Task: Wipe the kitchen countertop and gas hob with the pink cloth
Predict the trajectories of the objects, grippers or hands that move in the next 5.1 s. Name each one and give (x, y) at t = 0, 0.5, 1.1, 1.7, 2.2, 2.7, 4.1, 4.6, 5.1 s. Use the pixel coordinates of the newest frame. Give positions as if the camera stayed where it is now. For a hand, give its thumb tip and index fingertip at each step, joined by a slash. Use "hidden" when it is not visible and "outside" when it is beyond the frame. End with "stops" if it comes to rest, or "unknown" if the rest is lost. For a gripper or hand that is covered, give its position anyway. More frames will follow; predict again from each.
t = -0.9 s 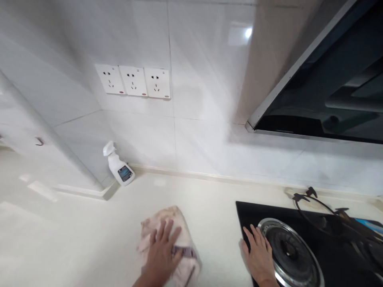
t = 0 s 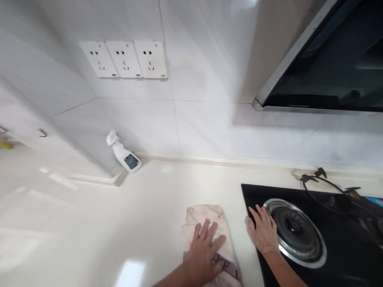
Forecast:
pink cloth with purple stripe: (209, 244) (144, 225) (206, 247) (124, 257) (171, 197) (200, 248) (218, 220) (197, 240) (193, 230)
left hand: (219, 265)/(224, 238) (153, 223)/(152, 210) (214, 263)/(216, 238) (133, 256)/(132, 238) (182, 197)/(177, 187) (214, 279)/(215, 251) (230, 229)/(228, 209) (202, 252)/(206, 231) (194, 238)/(195, 222)

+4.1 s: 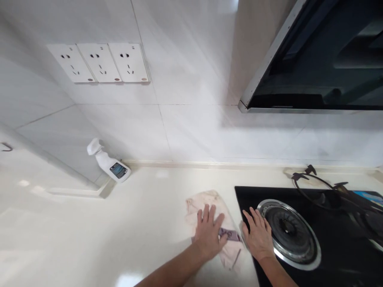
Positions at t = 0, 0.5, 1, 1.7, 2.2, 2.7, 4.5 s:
pink cloth with purple stripe: (213, 227) (192, 251) (187, 240) (175, 247) (175, 247) (174, 243) hidden
left hand: (226, 237)/(223, 215) (197, 264)/(200, 240) (188, 250)/(189, 232) (132, 248)/(131, 233) (132, 245)/(130, 232) (132, 248)/(130, 234) (130, 249)/(127, 235)
right hand: (244, 223)/(244, 212) (244, 224)/(245, 212) (244, 225)/(246, 213) (244, 225)/(245, 213) (245, 224)/(246, 213) (160, 274)/(157, 254) unknown

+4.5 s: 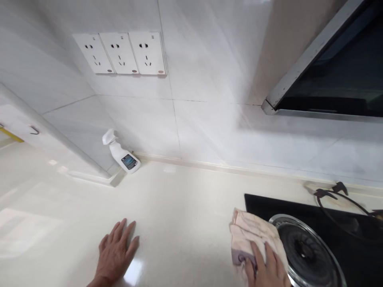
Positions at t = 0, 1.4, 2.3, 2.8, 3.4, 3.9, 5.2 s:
pink cloth with purple stripe: hidden (161, 229) (186, 224) (199, 235) (203, 237) (176, 243) hidden

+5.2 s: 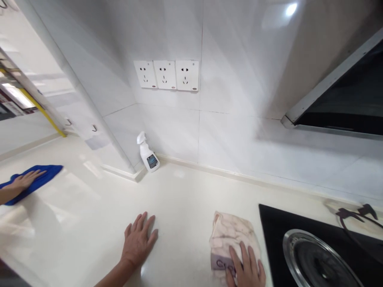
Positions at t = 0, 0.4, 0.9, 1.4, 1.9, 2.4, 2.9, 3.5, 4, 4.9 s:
pink cloth with purple stripe: hidden (222, 211) (194, 192) (174, 228) (178, 238) (200, 198) (242, 196) (221, 196) (182, 229) (233, 211)

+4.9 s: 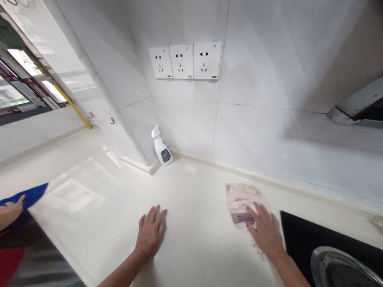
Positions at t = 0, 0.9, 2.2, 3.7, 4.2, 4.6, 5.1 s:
pink cloth with purple stripe: (248, 214) (251, 195) (182, 229) (262, 227) (257, 215) (252, 206) (248, 197)
right hand: (249, 221)/(247, 209) (242, 196)/(250, 189) (169, 248)/(173, 224) (252, 232)/(257, 218) unknown

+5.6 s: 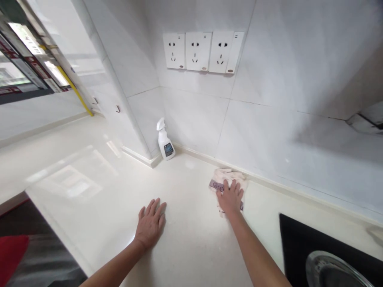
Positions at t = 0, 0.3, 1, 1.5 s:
pink cloth with purple stripe: (228, 188) (202, 200) (191, 251) (236, 238)
right hand: (220, 190)/(226, 181) (192, 208)/(199, 193) (192, 278)/(186, 264) (235, 258)/(232, 239)

